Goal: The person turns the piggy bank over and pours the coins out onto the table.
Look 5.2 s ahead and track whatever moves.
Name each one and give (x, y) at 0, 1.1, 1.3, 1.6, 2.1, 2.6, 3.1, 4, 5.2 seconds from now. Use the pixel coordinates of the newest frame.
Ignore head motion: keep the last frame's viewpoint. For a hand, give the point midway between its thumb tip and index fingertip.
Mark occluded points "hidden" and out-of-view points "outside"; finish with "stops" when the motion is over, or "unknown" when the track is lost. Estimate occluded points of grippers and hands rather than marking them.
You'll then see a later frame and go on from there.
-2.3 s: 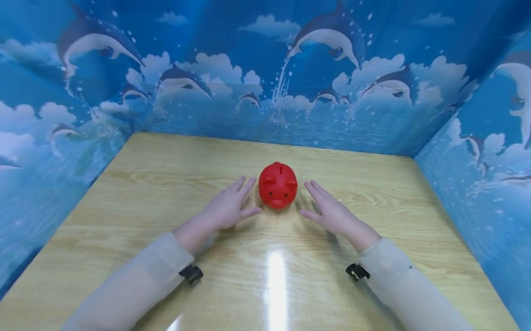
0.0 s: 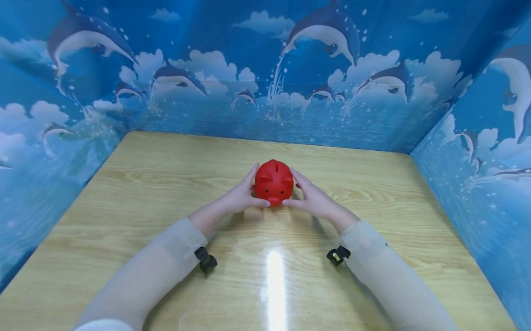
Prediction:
red piggy bank: (274, 183) (274, 183) (274, 183) (275, 183) (275, 183) (276, 185) (276, 186) (272, 190) (279, 193)
left hand: (264, 181) (267, 181) (268, 181) (269, 182) (269, 183) (271, 182) (272, 181) (264, 182) (270, 196)
right hand: (285, 183) (280, 181) (280, 180) (281, 179) (281, 180) (283, 180) (287, 180) (283, 190) (291, 192)

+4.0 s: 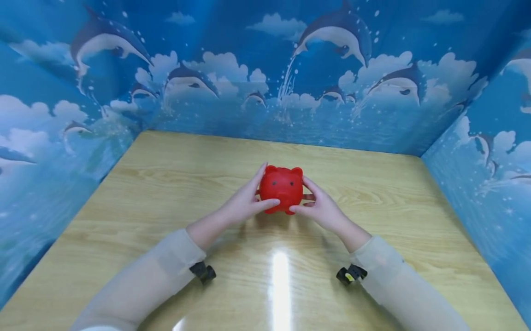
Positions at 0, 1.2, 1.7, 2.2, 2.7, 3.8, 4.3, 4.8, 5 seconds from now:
left hand: (274, 182) (280, 196) (278, 196) (277, 194) stops

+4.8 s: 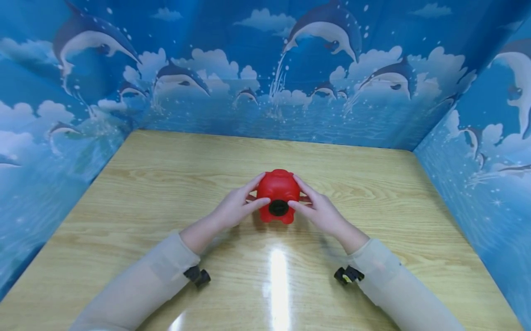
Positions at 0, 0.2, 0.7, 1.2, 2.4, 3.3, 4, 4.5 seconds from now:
round black piggy bank plug: (279, 208) (279, 207) (278, 205) (280, 204) (278, 200) stops
left hand: (269, 187) (268, 188) (269, 192) (270, 198) (271, 196) stops

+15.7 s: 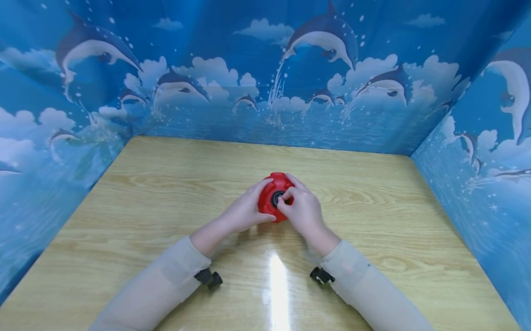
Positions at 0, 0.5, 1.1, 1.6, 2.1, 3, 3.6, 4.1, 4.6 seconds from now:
round black piggy bank plug: (280, 199) (285, 200) (290, 202) (296, 202) (301, 202) (309, 203) (316, 203) (321, 202) (328, 201)
right hand: (280, 202) (286, 203) (289, 204) (294, 204) (301, 204) (308, 204) (316, 204) (319, 204) (327, 202)

